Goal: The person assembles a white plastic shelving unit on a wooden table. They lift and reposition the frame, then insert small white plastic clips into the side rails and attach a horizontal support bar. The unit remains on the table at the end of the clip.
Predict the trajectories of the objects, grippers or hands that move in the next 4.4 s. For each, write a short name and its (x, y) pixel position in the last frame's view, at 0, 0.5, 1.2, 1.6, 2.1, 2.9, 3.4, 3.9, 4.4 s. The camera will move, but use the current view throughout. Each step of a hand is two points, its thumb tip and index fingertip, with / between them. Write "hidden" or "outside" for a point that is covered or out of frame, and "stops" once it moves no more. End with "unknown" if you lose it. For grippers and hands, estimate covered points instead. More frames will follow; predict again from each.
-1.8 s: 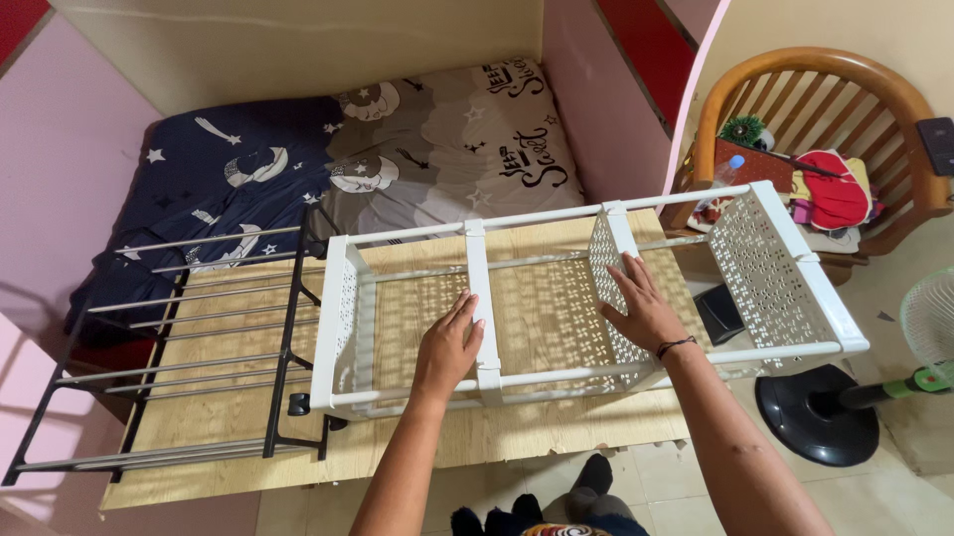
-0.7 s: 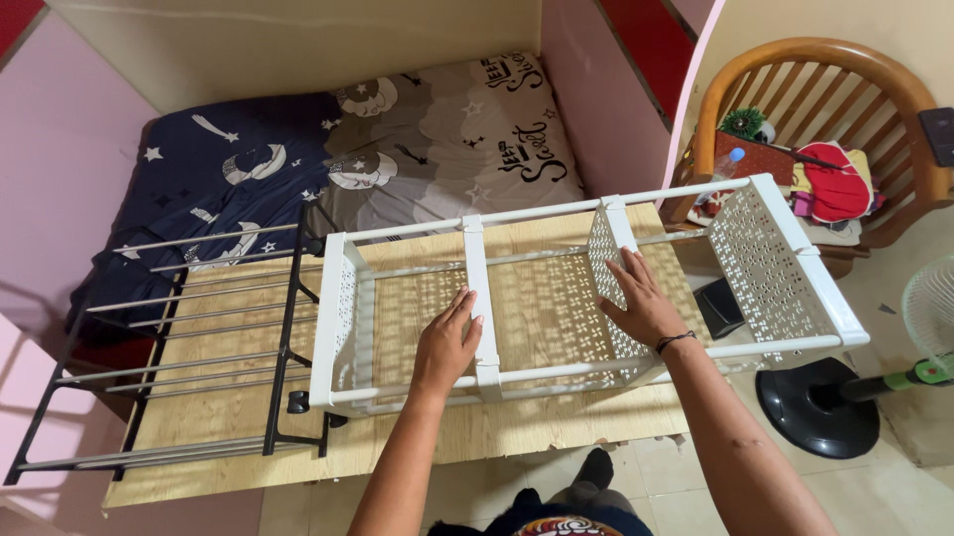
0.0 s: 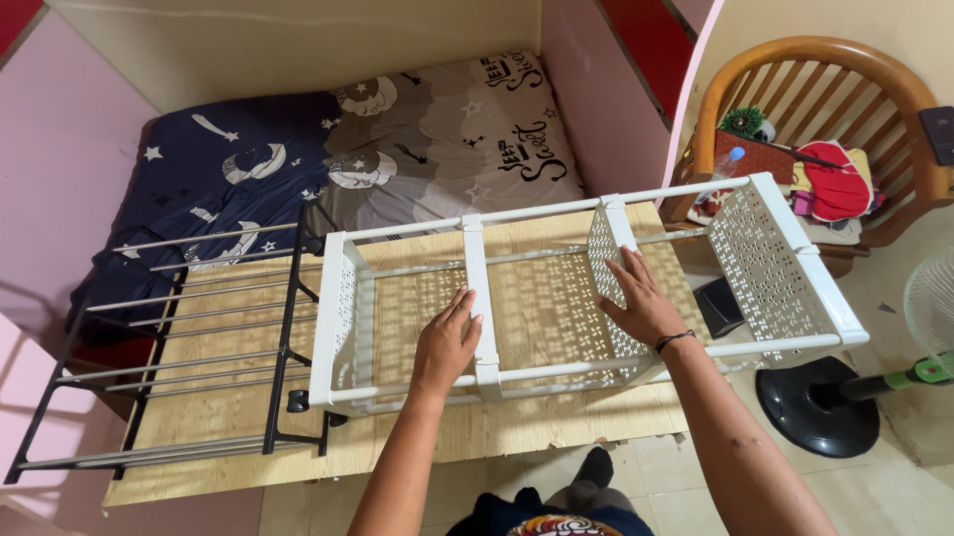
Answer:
white plastic shelving unit: (555, 301) (555, 301) (555, 301) (555, 301) (556, 298) (568, 324) (565, 316) (566, 305) (565, 305)
left hand: (479, 316)/(472, 292) (479, 316)/(473, 292) (478, 318)/(472, 294) (478, 320)/(471, 296) (478, 324)/(467, 299) (485, 408)/(464, 369) (473, 412)/(465, 368) (485, 394)/(473, 356) (483, 393)/(481, 368)
right hand: (600, 301)/(608, 259) (600, 302)/(610, 259) (605, 302)/(612, 260) (621, 299)/(615, 260) (628, 300)/(648, 258) (654, 365)/(688, 338) (642, 375)/(672, 371) (635, 361)/(665, 354) (627, 366)/(654, 350)

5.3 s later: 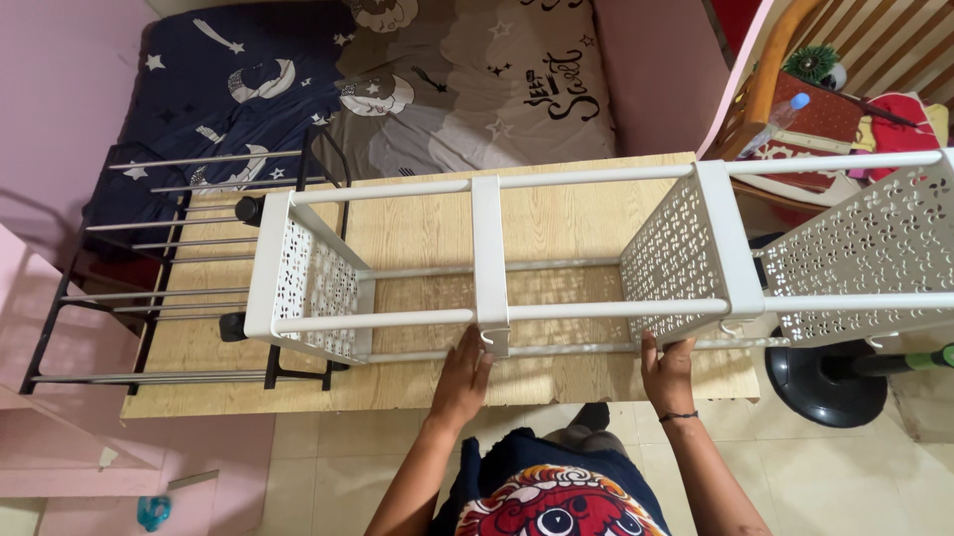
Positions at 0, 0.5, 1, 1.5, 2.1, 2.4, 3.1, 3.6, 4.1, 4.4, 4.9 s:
white plastic shelving unit: (589, 262) (590, 257) (609, 225) (611, 96) (517, 42) (495, 46) (500, 42) outside outside outside outside
left hand: (490, 352)/(476, 325) (442, 353)/(416, 327) (455, 309)/(428, 294) (429, 235)/(425, 226) (405, 218)/(417, 217) (402, 212)/(408, 201) (391, 144)/(324, 97) (387, 132)/(370, 98) (407, 128)/(389, 97) (424, 123)/(411, 96) (448, 118)/(440, 97)
right hand: (645, 336)/(673, 323) (644, 332)/(660, 329) (704, 297)/(735, 280) (927, 66)/outside outside outside (661, 10)/outside (647, 79)/(658, 81) (649, 78)/(666, 76) (664, 71)/(683, 68) (697, 59)/(714, 59)

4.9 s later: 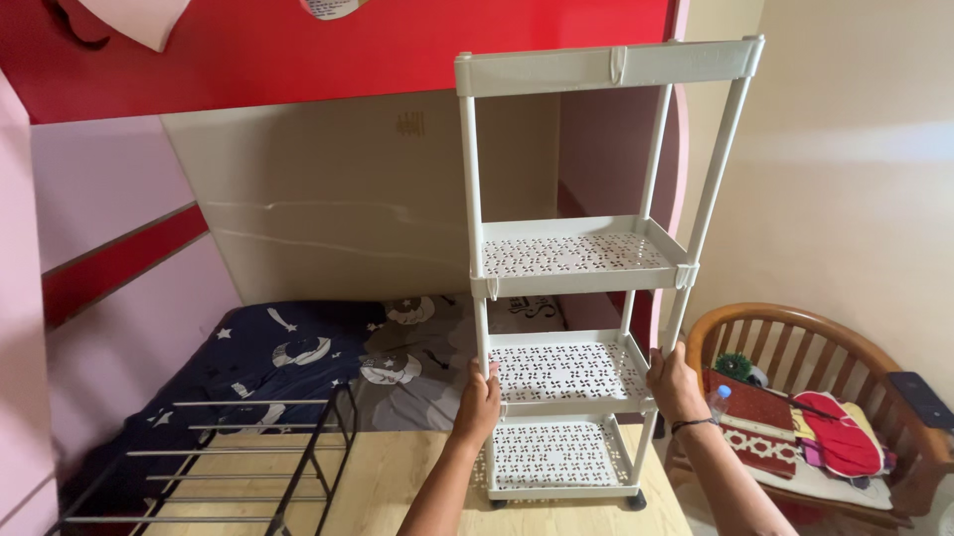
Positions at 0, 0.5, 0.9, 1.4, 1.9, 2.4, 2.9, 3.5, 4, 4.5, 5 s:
white plastic shelving unit: (578, 293) (580, 295) (569, 303) (536, 309) (513, 369) (539, 403) (550, 425) (547, 422) (540, 410) (558, 423) (558, 423)
left hand: (495, 373)/(491, 359) (496, 370)/(491, 355) (495, 377)/(489, 361) (490, 397)/(488, 392) (518, 457)/(522, 457) (468, 478)/(468, 476) (459, 502)/(465, 503) (427, 472)/(416, 455) (405, 411)/(396, 401) (391, 445)/(385, 417) outside
right hand: (653, 353)/(665, 355) (657, 357)/(668, 359) (660, 364)/(657, 369) (635, 333)/(645, 340) (585, 370)/(594, 369) (593, 403)/(597, 395) (582, 422)/(582, 412) (575, 430)/(574, 417) (570, 431)/(570, 413) (581, 453)/(578, 406) outside

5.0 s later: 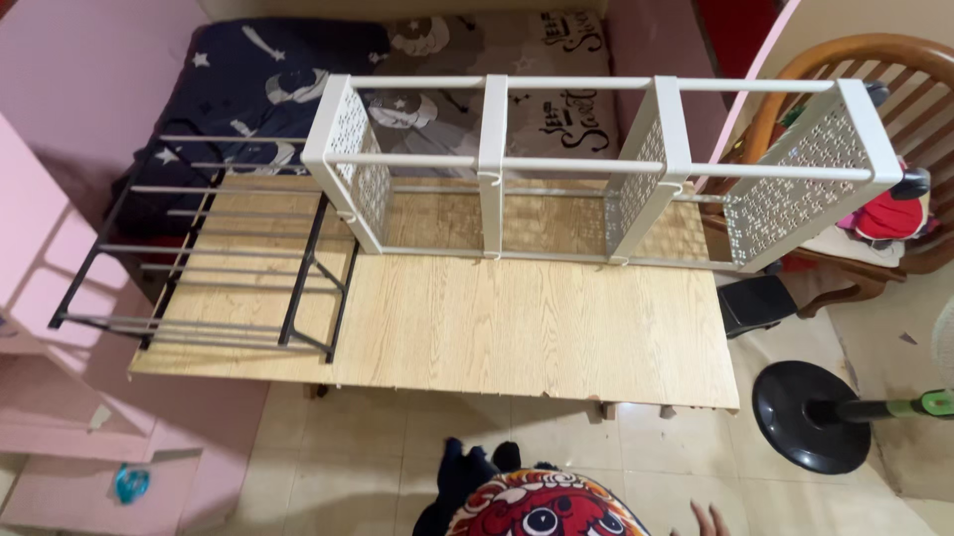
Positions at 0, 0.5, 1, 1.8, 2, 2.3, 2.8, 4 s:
left hand: (381, 472)/(365, 456) (445, 436)/(421, 405) (551, 389)/(520, 346) (451, 306)/(420, 271) (397, 231)/(355, 194) (374, 189)/(348, 142) (351, 191)/(356, 141) (356, 190)/(353, 137)
right hand: (675, 513)/(699, 479) (645, 446)/(669, 408) (612, 395)/(646, 342) (606, 305)/(648, 257) (638, 230)/(685, 176) (649, 198)/(685, 142) (676, 194)/(694, 155) (700, 201)/(700, 155)

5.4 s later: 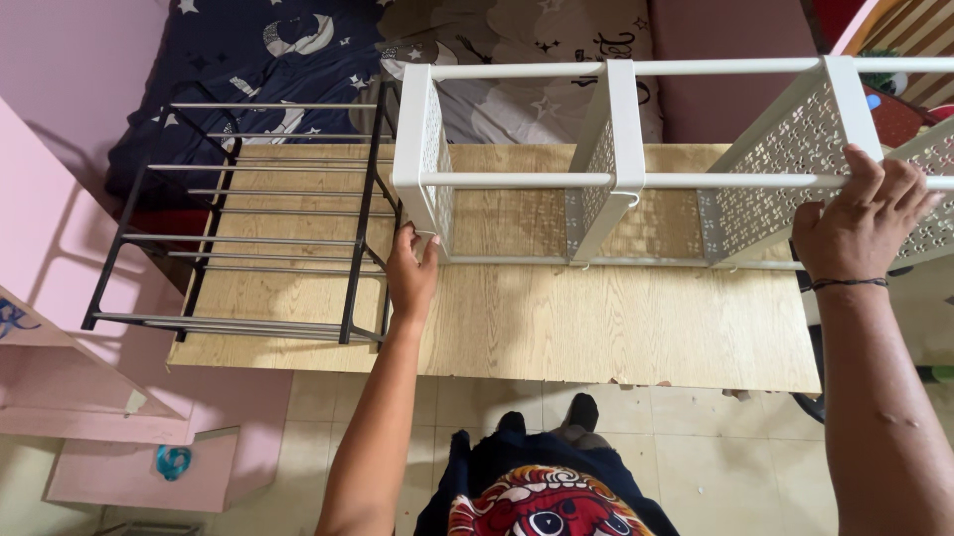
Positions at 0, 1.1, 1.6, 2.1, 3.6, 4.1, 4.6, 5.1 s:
small white plastic hook clip: (422, 243) (458, 280) (542, 331) (633, 345) (786, 340) stops
left hand: (436, 238)/(421, 223) (465, 288)/(456, 263) (552, 344)/(542, 320) (647, 355)/(639, 334) (789, 347)/(781, 320) (711, 336)/(705, 315) (589, 295)/(567, 273) (579, 284)/(567, 270)
right hand: (847, 225)/(851, 178) (798, 230)/(870, 166) (578, 344)/(572, 331) (650, 353)/(648, 344) (804, 347)/(808, 329) (724, 336)/(721, 327) (612, 310)/(610, 285) (589, 302)/(592, 275)

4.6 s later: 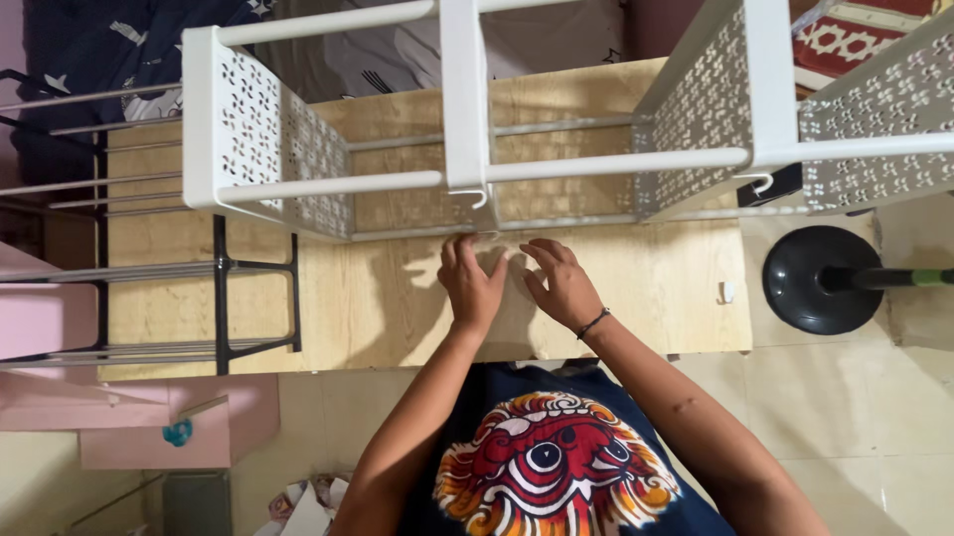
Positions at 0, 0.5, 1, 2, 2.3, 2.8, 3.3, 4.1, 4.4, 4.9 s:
small white plastic hook clip: (487, 237) (491, 236) (488, 231) (541, 279) (599, 291) (699, 298) (730, 289) (736, 292) stops
left hand: (506, 256)/(477, 235) (498, 242)/(484, 227) (477, 232)/(481, 222) (541, 275)/(538, 270) (597, 289)/(595, 281) (686, 302)/(688, 287) (708, 298)/(716, 283) (706, 301)/(716, 280) (689, 301)/(692, 281) (618, 298)/(620, 278)
right hand: (526, 275)/(524, 246) (507, 263)/(509, 232) (495, 271)/(502, 232) (548, 299)/(554, 286) (599, 307)/(606, 302) (696, 318)/(702, 309) (722, 311)/(726, 302) (724, 311)/(734, 299) (703, 323)/(713, 309) (634, 306)/(635, 292)

